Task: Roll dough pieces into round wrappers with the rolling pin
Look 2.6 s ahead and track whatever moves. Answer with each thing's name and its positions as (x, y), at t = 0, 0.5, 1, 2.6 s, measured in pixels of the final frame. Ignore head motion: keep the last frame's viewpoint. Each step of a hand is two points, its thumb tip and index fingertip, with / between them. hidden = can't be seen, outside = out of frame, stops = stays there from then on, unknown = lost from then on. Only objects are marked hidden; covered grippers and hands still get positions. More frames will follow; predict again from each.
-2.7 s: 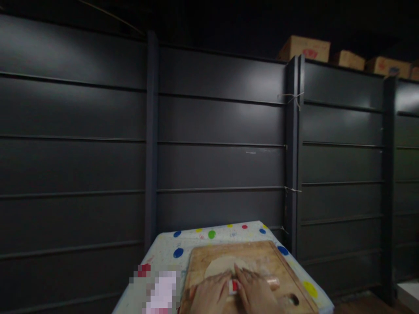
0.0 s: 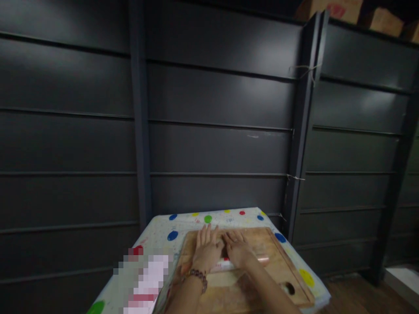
wooden rolling pin with red label: (225, 262) (227, 276) (227, 283) (219, 257)
flat round dough wrapper: (221, 273) (223, 264) (223, 254) (226, 265)
right hand: (228, 246)/(221, 237) (230, 262)/(224, 249) (231, 267)/(223, 252) (228, 241)/(223, 239)

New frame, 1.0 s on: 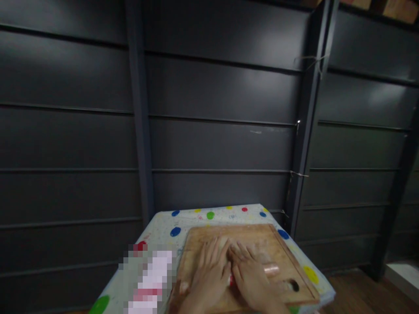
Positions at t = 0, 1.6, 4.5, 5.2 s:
wooden rolling pin with red label: (231, 279) (223, 253) (211, 272) (212, 272)
flat round dough wrapper: (227, 250) (229, 262) (230, 257) (232, 259)
left hand: (225, 265)/(229, 245) (213, 229)/(214, 228) (215, 251)/(222, 238) (212, 252)/(221, 239)
right hand: (235, 264)/(227, 249) (231, 237)/(226, 236) (220, 281)/(213, 266) (216, 281)/(211, 269)

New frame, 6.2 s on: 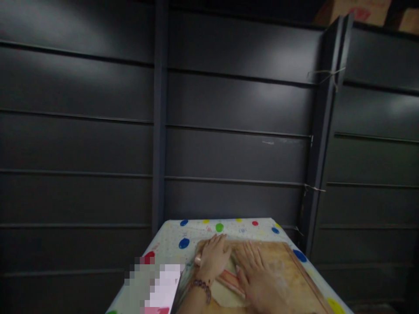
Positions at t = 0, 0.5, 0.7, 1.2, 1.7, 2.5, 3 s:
wooden rolling pin with red label: (229, 280) (228, 282) (226, 292) (226, 297) (242, 283) (241, 288) (240, 296)
flat round dough wrapper: (233, 284) (232, 280) (243, 277) (238, 276) (236, 276) (237, 287) (238, 282)
left hand: (227, 249)/(226, 237) (226, 257)/(229, 245) (220, 268)/(227, 249) (213, 273)/(215, 253) (224, 258)/(225, 248) (231, 262)/(235, 254) (230, 272)/(237, 256)
right hand: (237, 271)/(233, 253) (233, 278)/(228, 266) (228, 293)/(223, 273) (236, 303)/(225, 287) (258, 294)/(244, 280) (238, 267)/(231, 258) (240, 278)/(231, 266)

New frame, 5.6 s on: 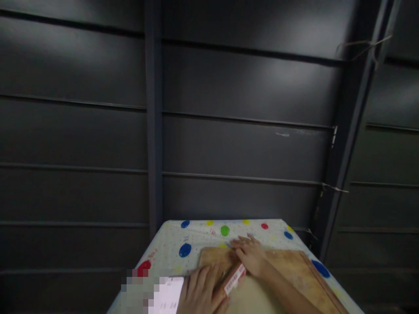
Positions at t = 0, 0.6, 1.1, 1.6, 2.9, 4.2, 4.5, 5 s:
wooden rolling pin with red label: (232, 282) (235, 282) (228, 275) (224, 270) (238, 280) (237, 282) (233, 281) (236, 293)
flat round dough wrapper: (247, 295) (252, 294) (246, 289) (242, 284) (244, 297) (247, 310) (245, 309) (241, 307)
left hand: (220, 298)/(218, 270) (226, 301)/(228, 273) (213, 287)/(216, 265) (209, 283)/(210, 266) (217, 267)/(219, 249) (213, 276)/(219, 256) (213, 278)/(220, 261) (226, 270)/(233, 255)
right hand: (238, 249)/(231, 247) (242, 252)/(233, 249) (233, 245)/(227, 241) (226, 240)/(220, 235) (252, 268)/(244, 257) (251, 274)/(245, 256) (232, 256)/(230, 246) (233, 281)/(227, 262)

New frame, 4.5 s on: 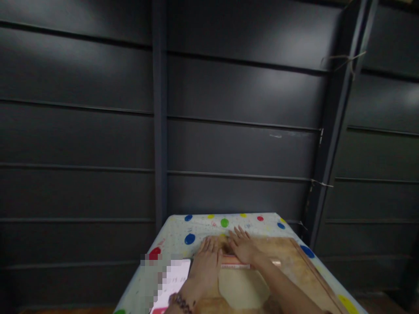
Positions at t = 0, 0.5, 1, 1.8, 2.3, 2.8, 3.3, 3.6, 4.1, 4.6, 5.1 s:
wooden rolling pin with red label: (232, 262) (235, 271) (236, 274) (235, 276) (234, 290) (235, 296) (238, 289) (235, 301) (231, 300) (238, 279) (236, 268)
flat round dough wrapper: (242, 283) (239, 281) (242, 289) (239, 290) (252, 275) (253, 278) (243, 283) (245, 279) (248, 273) (240, 287) (243, 287)
left hand: (216, 258)/(221, 246) (226, 253)/(231, 241) (225, 253)/(231, 237) (227, 260)/(232, 245) (225, 274)/(234, 254) (229, 284)/(236, 264) (234, 270)/(239, 256) (228, 281)/(232, 261) (223, 286)/(230, 264) (230, 256)/(234, 247) (224, 242)/(222, 238)
right hand: (231, 241)/(229, 234) (232, 262)/(227, 247) (234, 260)/(227, 247) (232, 266)/(227, 254) (236, 277)/(228, 260) (235, 297)/(233, 269) (246, 277)/(239, 258) (239, 297)/(239, 274) (232, 298)/(234, 274) (241, 258)/(238, 246) (242, 260)/(234, 246)

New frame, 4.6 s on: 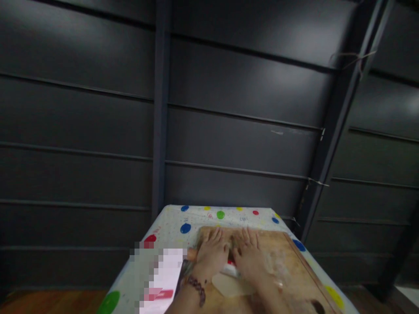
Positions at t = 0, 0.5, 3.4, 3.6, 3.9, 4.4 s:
wooden rolling pin with red label: (231, 268) (230, 257) (269, 261) (262, 269) (260, 268) (254, 251)
flat round dough wrapper: (233, 276) (236, 275) hidden (251, 276) (249, 275) (245, 272)
left hand: (225, 246)/(229, 238) (220, 233)/(217, 229) unknown
right hand: (236, 249)/(233, 237) (237, 250)/(229, 237) (298, 292)/(293, 279) (285, 292)/(281, 277) (285, 277)/(277, 265) (272, 236)/(265, 231)

